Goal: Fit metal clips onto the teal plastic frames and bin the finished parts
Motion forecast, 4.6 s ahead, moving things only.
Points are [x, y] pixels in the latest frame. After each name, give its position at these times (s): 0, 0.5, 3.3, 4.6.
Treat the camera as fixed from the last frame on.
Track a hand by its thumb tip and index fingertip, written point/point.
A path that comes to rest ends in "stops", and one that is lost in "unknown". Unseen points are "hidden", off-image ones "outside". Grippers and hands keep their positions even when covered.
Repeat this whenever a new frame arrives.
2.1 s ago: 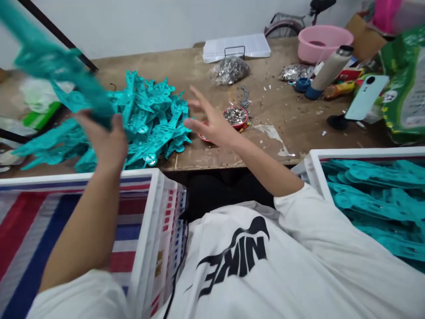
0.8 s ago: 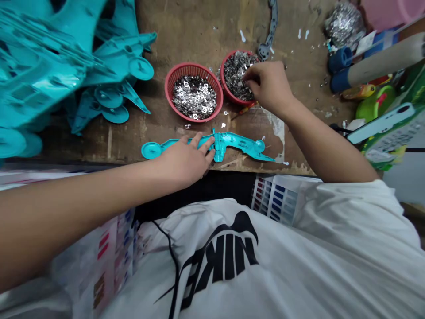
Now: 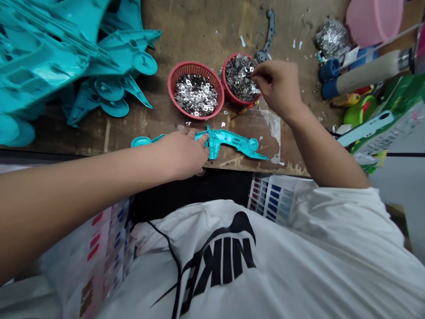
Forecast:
teal plastic frame: [212, 141] [199, 138] [199, 138] [197, 145]
small metal clip: [253, 76] [235, 130] [236, 123] [234, 116]
right hand: [245, 81]/[243, 83] [234, 134]/[231, 131] [235, 127]/[230, 118] [234, 122]/[231, 119]

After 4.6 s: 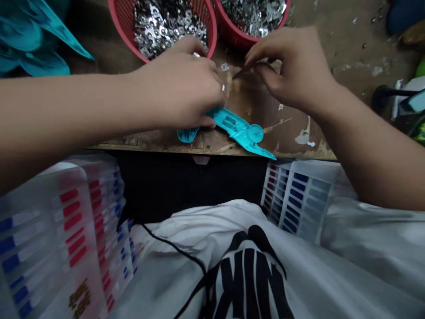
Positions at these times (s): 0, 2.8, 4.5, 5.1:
teal plastic frame: [189, 124] [191, 121] hidden [363, 23]
small metal clip: [238, 74] [227, 108] hidden hidden
right hand: [239, 83]/[235, 80] [244, 113]/[232, 109] unknown

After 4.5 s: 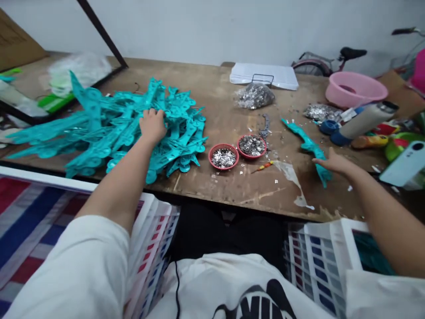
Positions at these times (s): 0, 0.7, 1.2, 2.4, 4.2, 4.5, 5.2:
teal plastic frame: hidden [233, 85] [241, 191] [233, 185] stops
small metal clip: hidden hidden hidden [253, 172] [256, 186] [249, 174] [249, 181]
left hand: [185, 121]/[168, 124] [234, 152]/[245, 151] [228, 185]/[240, 181] [229, 157]/[229, 156] [232, 182]/[234, 187] [246, 174]/[243, 164] [239, 190]/[243, 191]

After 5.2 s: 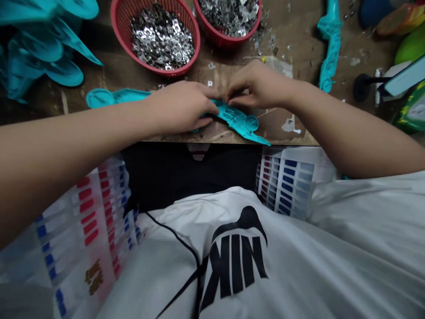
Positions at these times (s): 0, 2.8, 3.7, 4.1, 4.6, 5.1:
teal plastic frame: [199, 111] [192, 107] [333, 19] stops
teal plastic frame: hidden hidden hidden hidden [234, 89] [210, 101]
left hand: [209, 118]/[215, 118] [205, 105]/[211, 101] unknown
right hand: [227, 106]/[229, 107] [238, 80]/[231, 70] [319, 17]/[329, 22] unknown

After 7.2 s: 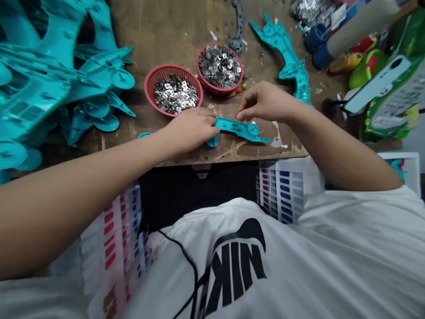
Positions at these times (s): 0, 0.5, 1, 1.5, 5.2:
teal plastic frame: [213, 132] [200, 132] [198, 131] [200, 132] [194, 138]
small metal clip: [237, 118] [227, 122] [224, 122] [212, 109] [215, 104]
left hand: [210, 132]/[214, 139] [192, 129]/[197, 139] unknown
right hand: [227, 122]/[236, 115] [223, 127]/[225, 123] [226, 126]/[222, 126] [213, 114]/[200, 106] [225, 109]/[219, 107]

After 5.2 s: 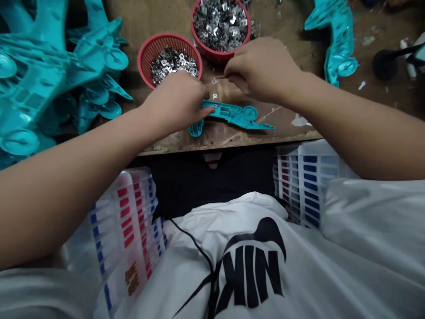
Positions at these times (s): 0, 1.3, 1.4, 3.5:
teal plastic frame: [196, 120] [200, 121] [200, 122] outside
small metal clip: [220, 78] [224, 101] hidden hidden
left hand: [212, 110]/[207, 109] [214, 112]/[220, 104] [214, 112]/[222, 101] outside
right hand: [232, 83]/[226, 83] [227, 104]/[227, 104] [232, 96]/[229, 92] outside

